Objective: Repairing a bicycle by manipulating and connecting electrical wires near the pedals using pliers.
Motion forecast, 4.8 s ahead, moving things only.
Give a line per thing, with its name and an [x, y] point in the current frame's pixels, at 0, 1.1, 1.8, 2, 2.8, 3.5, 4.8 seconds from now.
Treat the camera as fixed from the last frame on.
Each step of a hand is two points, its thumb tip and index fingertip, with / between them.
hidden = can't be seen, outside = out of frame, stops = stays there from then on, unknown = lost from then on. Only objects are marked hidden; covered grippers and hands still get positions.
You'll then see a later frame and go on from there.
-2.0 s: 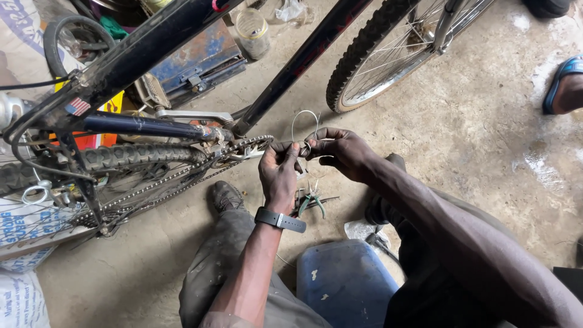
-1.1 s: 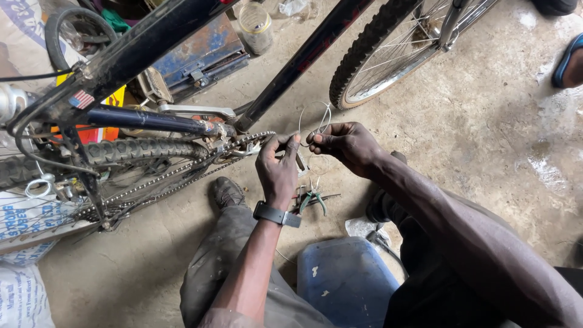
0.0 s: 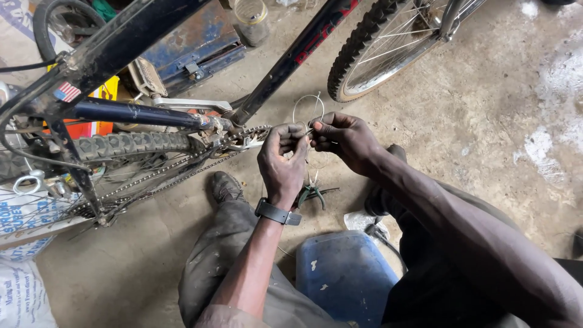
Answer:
thin silver wire coil: [309, 113] [311, 135] [313, 142] [318, 145] [321, 147] [321, 153] [317, 156]
left hand: [305, 139]/[301, 130] [305, 142]/[300, 131] [307, 137]/[308, 140] [312, 141]/[314, 142] [312, 145]/[303, 137] [311, 139]/[311, 142] [312, 158]/[312, 148]
right hand: [314, 124]/[315, 128] [319, 137]/[319, 132] [323, 136]/[325, 139] [327, 141]/[330, 141] [328, 148]/[337, 145] [320, 146]/[322, 139] [347, 149]/[348, 148]

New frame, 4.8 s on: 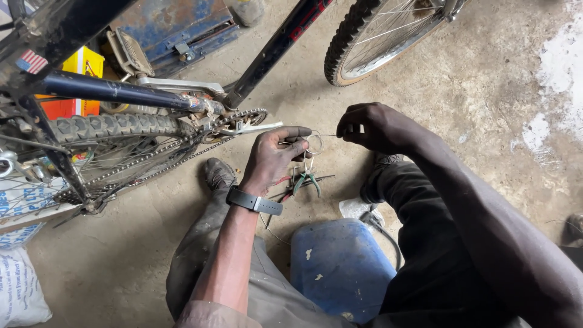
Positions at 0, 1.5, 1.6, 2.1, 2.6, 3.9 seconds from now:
thin silver wire coil: [313, 142] [306, 120] [301, 118] [310, 126] [302, 125] [321, 120]
left hand: [308, 145]/[308, 134] [298, 127]/[295, 125] [295, 125]/[292, 124] [307, 133]/[306, 132] [305, 128]/[301, 131] [313, 136]/[310, 125]
right hand: [346, 135]/[346, 134] [324, 104]/[326, 99] [323, 106]/[325, 98] [320, 108]/[322, 103] [308, 137]/[309, 129] [319, 114]/[318, 127]

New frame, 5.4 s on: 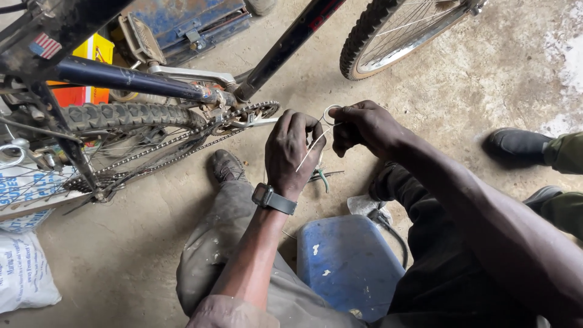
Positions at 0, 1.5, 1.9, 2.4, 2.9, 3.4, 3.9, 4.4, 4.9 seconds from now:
thin silver wire coil: [332, 116] [336, 104] [329, 115] [291, 101] [291, 100] [310, 117] [318, 120] [324, 124] [332, 132]
left hand: [316, 125]/[312, 133] [299, 114]/[313, 113] [311, 121]/[311, 116] [287, 107]/[289, 107] [289, 108]/[289, 111] [305, 125]/[302, 130] [310, 127]/[312, 131] [313, 132]/[316, 136] [323, 142]/[325, 146]
right hand: [330, 113]/[342, 135] [334, 101]/[337, 94] [329, 110]/[329, 104] [329, 136]/[312, 128] [332, 102]/[327, 97] [329, 109]/[334, 102] [328, 127]/[333, 120] [328, 122]/[325, 118] [330, 96]/[331, 103]

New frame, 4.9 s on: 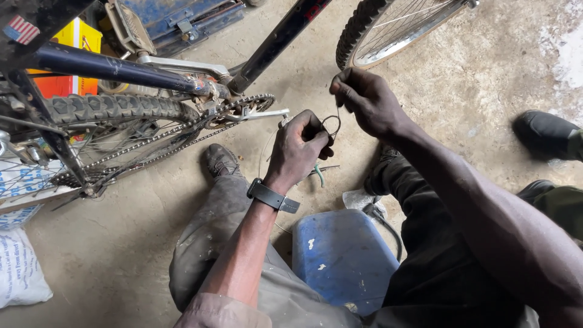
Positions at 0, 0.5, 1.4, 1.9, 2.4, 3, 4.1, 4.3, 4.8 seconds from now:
thin silver wire coil: [332, 125] [319, 111] [315, 118] [313, 125] [323, 124] [317, 129] hidden hidden hidden
long thin silver wire: hidden hidden hidden hidden hidden hidden [315, 120] [313, 119] [343, 100]
left hand: [322, 135]/[324, 140] [312, 121]/[314, 122] [308, 117]/[312, 115] [307, 117]/[312, 115] [316, 118]/[316, 119] [310, 124]/[312, 122] [282, 116]/[283, 110] [283, 121]/[285, 118] [322, 127]/[312, 93]
right hand: [330, 87]/[330, 94] [323, 95]/[326, 94] [323, 107]/[320, 103] [324, 118]/[323, 119] [330, 110]/[324, 112] [321, 117]/[314, 108] [322, 120]/[329, 120] [323, 119]/[322, 122] [367, 94]/[355, 95]

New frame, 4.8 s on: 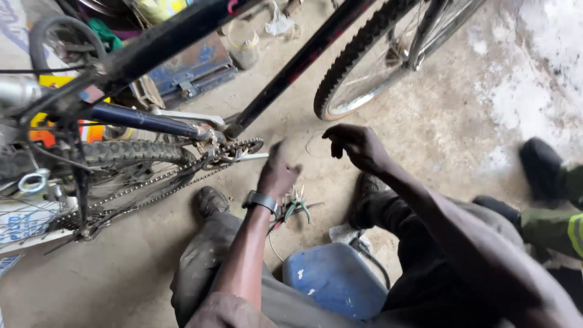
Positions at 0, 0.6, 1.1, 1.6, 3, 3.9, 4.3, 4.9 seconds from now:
long thin silver wire: [314, 146] [269, 126] [344, 184] [258, 157] [263, 152] [334, 181] [328, 185] [330, 178]
left hand: [300, 168]/[290, 142] [269, 138]/[280, 136] [339, 209]/[336, 212] [264, 179]/[275, 178] [265, 181]/[271, 180] [320, 194]/[324, 185] [308, 180]/[317, 181] [320, 182]/[324, 178]
right hand: [333, 141]/[324, 142] [314, 197]/[298, 173] [384, 127]/[371, 129] [319, 231]/[307, 220] [382, 124]/[379, 121] [341, 164]/[335, 160] [330, 176]/[329, 169] [338, 160]/[337, 156]

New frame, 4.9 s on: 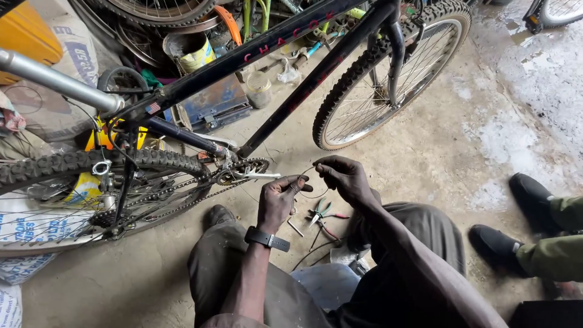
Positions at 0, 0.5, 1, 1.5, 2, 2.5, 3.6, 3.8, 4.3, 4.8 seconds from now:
long thin silver wire: [312, 180] [317, 175] [318, 181] [303, 173] [290, 165] [264, 173] [220, 219] [212, 228] [302, 185] [289, 188]
left hand: [302, 181]/[306, 180] [306, 185]/[308, 181] [310, 188]/[314, 184] [273, 168]/[289, 162] [284, 186]/[289, 182] [257, 177]/[262, 171] [254, 181]/[256, 179] [197, 187]/[202, 185] [289, 189]/[297, 186] [250, 179]/[257, 182]
right hand: [319, 167]/[319, 164] [329, 152]/[327, 152] [332, 153]/[330, 151] [292, 214]/[290, 211] [322, 177]/[316, 181] [343, 173]/[341, 168] [337, 180]/[335, 180] [362, 165]/[360, 165] [314, 197]/[310, 199] [339, 185]/[332, 178]

